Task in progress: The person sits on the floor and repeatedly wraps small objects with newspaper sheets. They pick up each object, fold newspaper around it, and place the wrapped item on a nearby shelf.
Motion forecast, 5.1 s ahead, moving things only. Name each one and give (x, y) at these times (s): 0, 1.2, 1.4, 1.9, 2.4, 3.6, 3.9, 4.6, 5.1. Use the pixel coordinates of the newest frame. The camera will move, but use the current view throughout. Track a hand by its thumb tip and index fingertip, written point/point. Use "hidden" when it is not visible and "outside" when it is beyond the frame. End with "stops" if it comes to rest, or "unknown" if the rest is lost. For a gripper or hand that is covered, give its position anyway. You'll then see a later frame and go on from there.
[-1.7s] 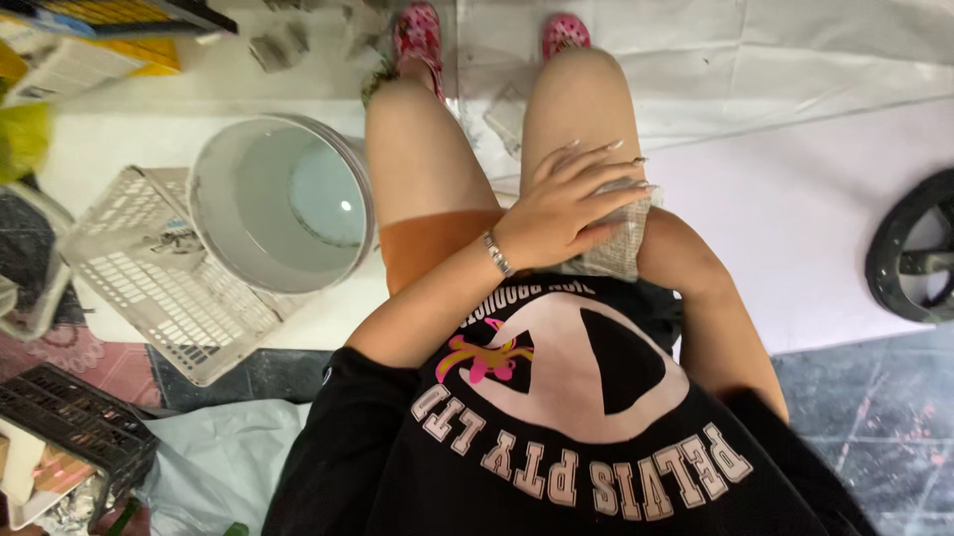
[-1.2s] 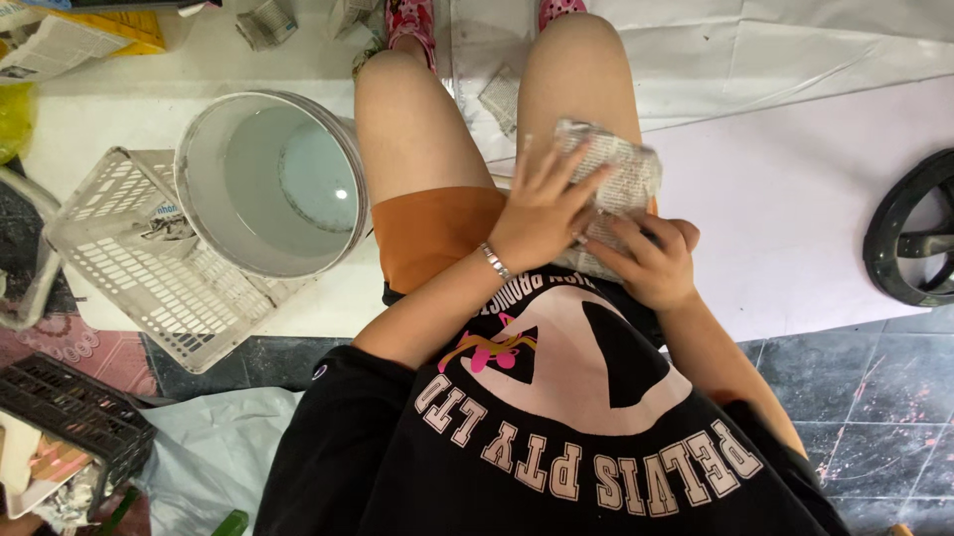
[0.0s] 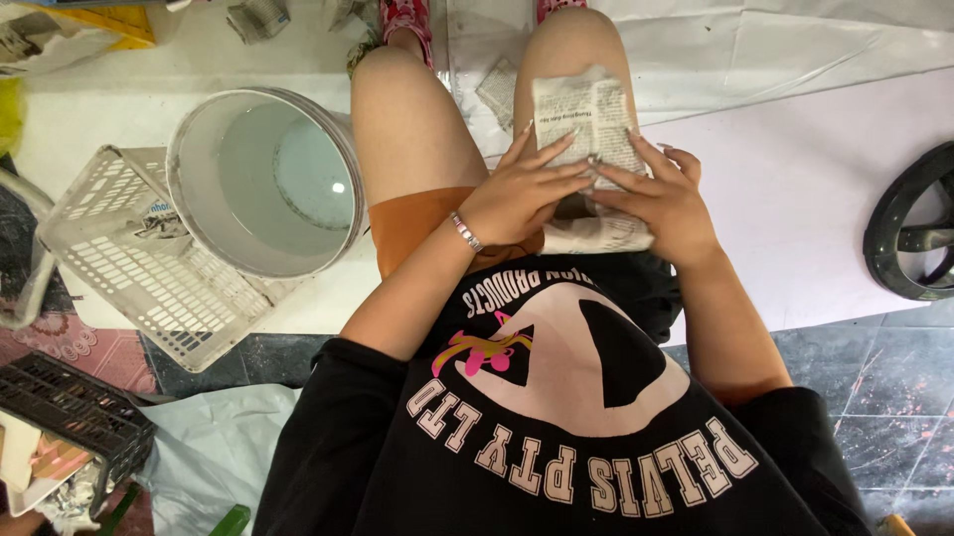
small newspaper sheet with blue word: (587, 156) (573, 135) (574, 136) (575, 137) (576, 134) hidden hidden hidden outside
left hand: (552, 207)/(592, 177) (560, 175)/(522, 121) (558, 173)/(524, 118) (556, 174)/(522, 111) (561, 179)/(514, 107) (668, 174)/(686, 115) (669, 169)/(688, 122) (664, 166)/(677, 134) (591, 184)/(585, 132)
right hand: (612, 212)/(600, 196) (615, 131)/(639, 98) (609, 179)/(647, 121) (633, 181)/(635, 160) (584, 164)/(599, 108) unknown

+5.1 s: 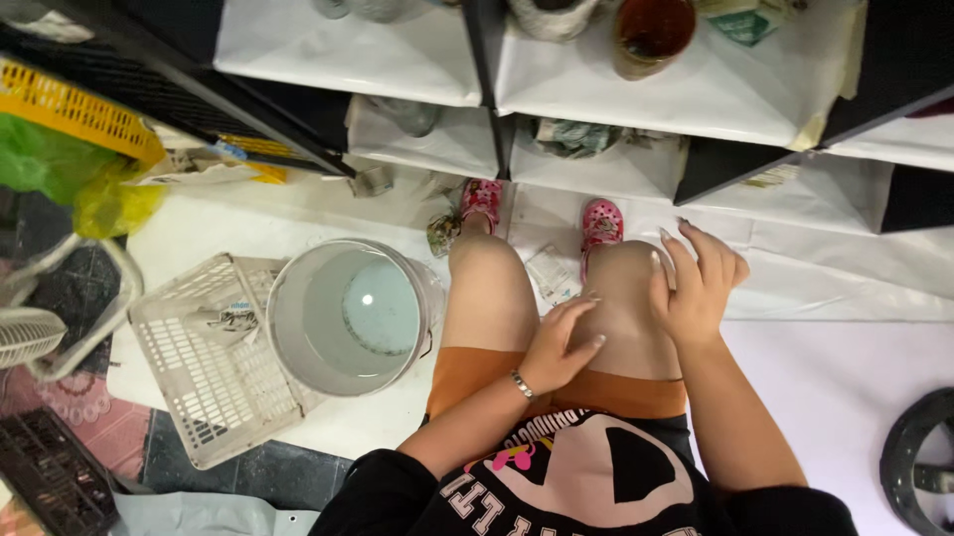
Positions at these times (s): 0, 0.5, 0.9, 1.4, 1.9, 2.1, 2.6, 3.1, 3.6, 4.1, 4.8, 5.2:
newspaper sheet with red masthead: hidden outside outside (429, 30) (497, 222) (555, 303) (561, 283) (561, 278) (563, 284) (558, 285) (569, 297) (601, 303)
striped ceramic cup: hidden hidden hidden hidden hidden hidden hidden (549, 277) (552, 276) (560, 285) (571, 296) (556, 298)
left hand: (601, 341)/(600, 302) (430, 93)/(409, 30) (432, 29)/(418, 10) (438, 65)/(421, 50) (489, 263)/(490, 256) (526, 325)/(532, 320) (544, 291)/(539, 259) (557, 317)/(541, 261) (555, 318)/(545, 264) (525, 286)/(544, 264) (510, 272)/(547, 269) (526, 278)/(548, 266)
right hand: (655, 258)/(664, 237) (566, 282)/(569, 249) (560, 277)/(558, 250) (560, 271)/(560, 248) (572, 267)/(572, 237) (592, 277)/(556, 260) (550, 312)/(583, 263) (579, 285)/(622, 237) (597, 279)/(587, 271) (595, 291)/(592, 273) (617, 285)/(626, 310) (650, 287)/(658, 318)

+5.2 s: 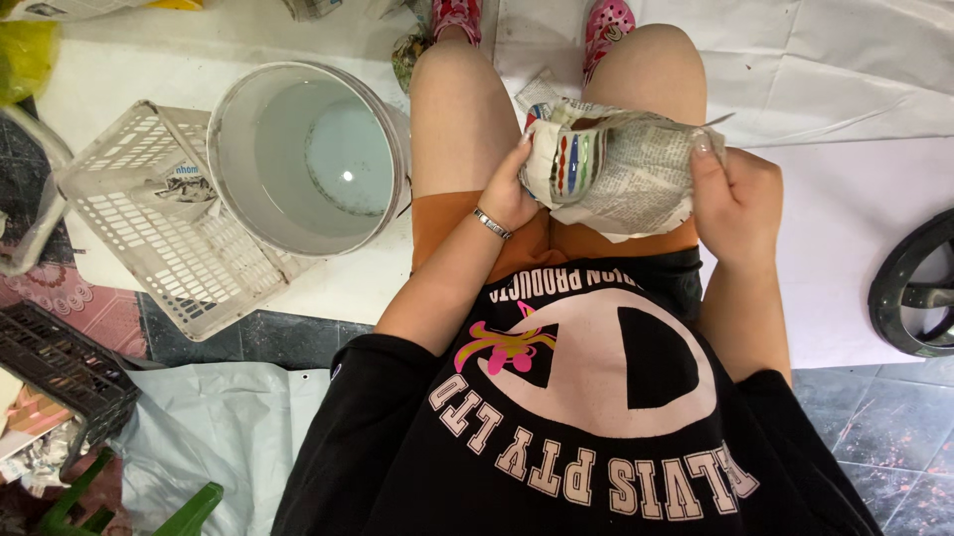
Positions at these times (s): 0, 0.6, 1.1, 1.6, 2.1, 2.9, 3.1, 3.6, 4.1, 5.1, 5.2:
newspaper sheet with red masthead: (626, 168) (662, 174) (713, 186) (802, 167) (680, 85) (613, 123) (611, 121) (633, 154) (593, 164) (612, 183) (614, 189)
striped ceramic cup: (563, 164) (567, 159) (563, 171) (538, 149) outside hidden hidden hidden hidden hidden hidden
left hand: (526, 141)/(552, 122) (532, 144)/(557, 125) (527, 149)/(557, 130) (508, 147)/(532, 123) outside outside outside (558, 101)/(552, 77) (656, 222)/(667, 186) (580, 285)/(611, 237) (564, 295)/(593, 252)
right hand: (699, 143)/(702, 184) (771, 150)/(759, 199) (874, 182)/(854, 223) outside (746, 147)/(723, 124) (737, 147)/(714, 123) (735, 142)/(710, 122) (738, 171)/(704, 164) (673, 261)/(659, 287) (666, 275)/(659, 240) (664, 273)/(657, 250)

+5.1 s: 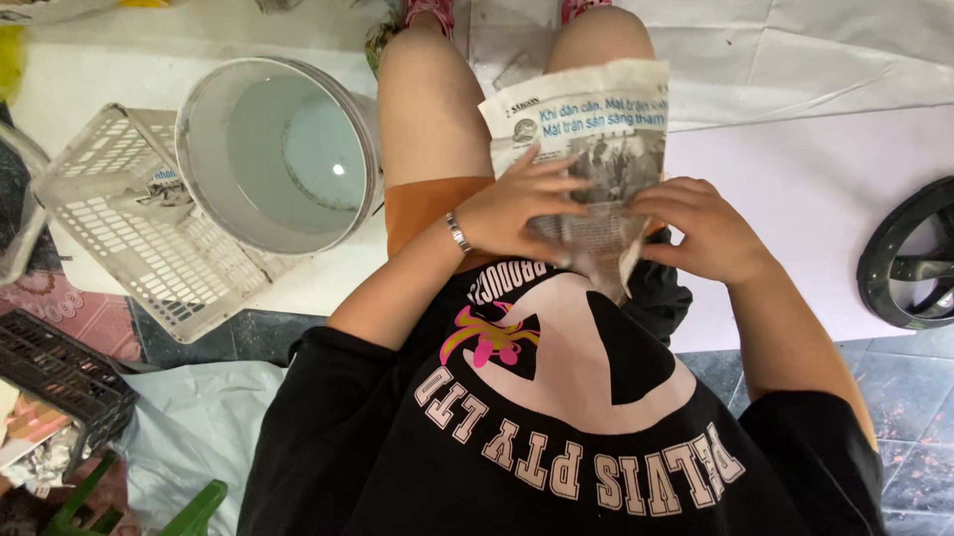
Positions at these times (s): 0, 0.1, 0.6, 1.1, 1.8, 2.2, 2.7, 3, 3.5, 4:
newspaper sheet with red masthead: (584, 167) (587, 172) (614, 152) (621, 154) (616, 167) (609, 154) (607, 152) (611, 143) (628, 145) (631, 148)
left hand: (557, 269)/(586, 220) (542, 280)/(569, 236) (525, 161)/(533, 158) (554, 193)/(559, 178) (548, 167)/(550, 160) (533, 130)/(533, 137) (553, 127)/(535, 112) (593, 160)/(592, 120) (615, 213)/(633, 131) (615, 194)/(632, 124)
right hand: (642, 255)/(633, 221) (640, 254)/(632, 231) (660, 178)/(656, 180) (670, 175)/(660, 166) (667, 172)/(667, 170) (676, 140)/(670, 138) (671, 135)/(685, 138) (662, 138)/(708, 106) (687, 142)/(677, 143) (665, 216)/(655, 229)

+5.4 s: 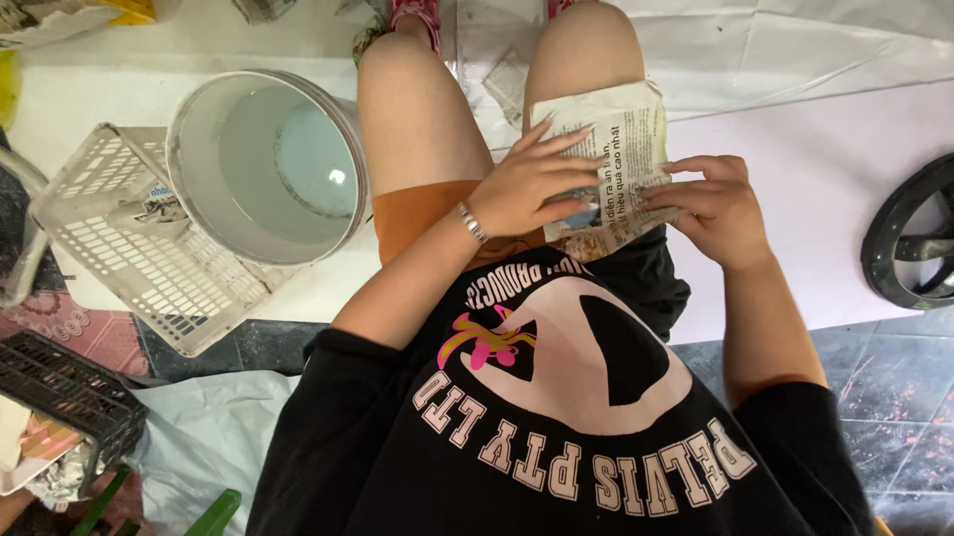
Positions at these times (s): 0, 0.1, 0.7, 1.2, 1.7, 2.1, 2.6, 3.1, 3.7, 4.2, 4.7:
newspaper sheet with red masthead: (604, 168) (604, 164) (597, 167) (595, 161) (600, 109) (620, 120) (617, 123) (643, 82) outside outside outside
left hand: (581, 220)/(599, 186) (571, 236)/(585, 200) (554, 161)/(545, 176) (561, 148)/(531, 162) (535, 134)/(530, 141) (575, 181)/(577, 182) (570, 189)/(574, 195) (600, 181)/(604, 175) (582, 173)/(604, 184) (584, 172)/(606, 185) (586, 179)/(607, 191)
right hand: (656, 213)/(653, 203) (652, 203)/(650, 195) (636, 156)/(639, 162) (634, 151)/(665, 138) (620, 189)/(624, 157) (598, 169)/(578, 172) (695, 122)/(673, 124) (651, 141)/(642, 136) outside outside outside

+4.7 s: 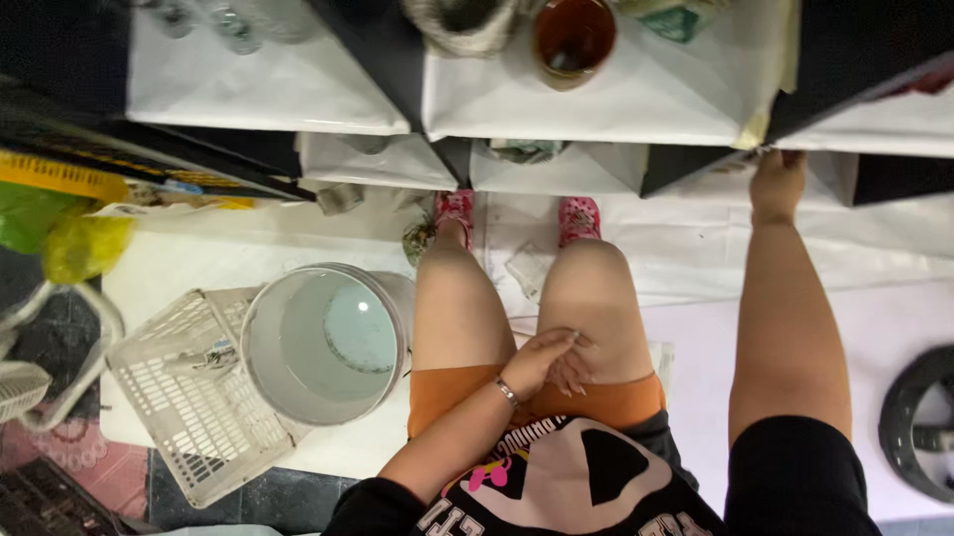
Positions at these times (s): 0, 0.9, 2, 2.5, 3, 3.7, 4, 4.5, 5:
tall newspaper-wrapped item: hidden hidden hidden (415, 266) (540, 378) stops
right hand: (776, 139)/(786, 126) (585, 305)/(592, 280) (547, 319)/(540, 304) (578, 313)/(555, 293) (556, 425)/(537, 362) (560, 398)/(555, 350) (561, 390)/(564, 349) (559, 393)/(557, 352) (549, 381)/(559, 356)

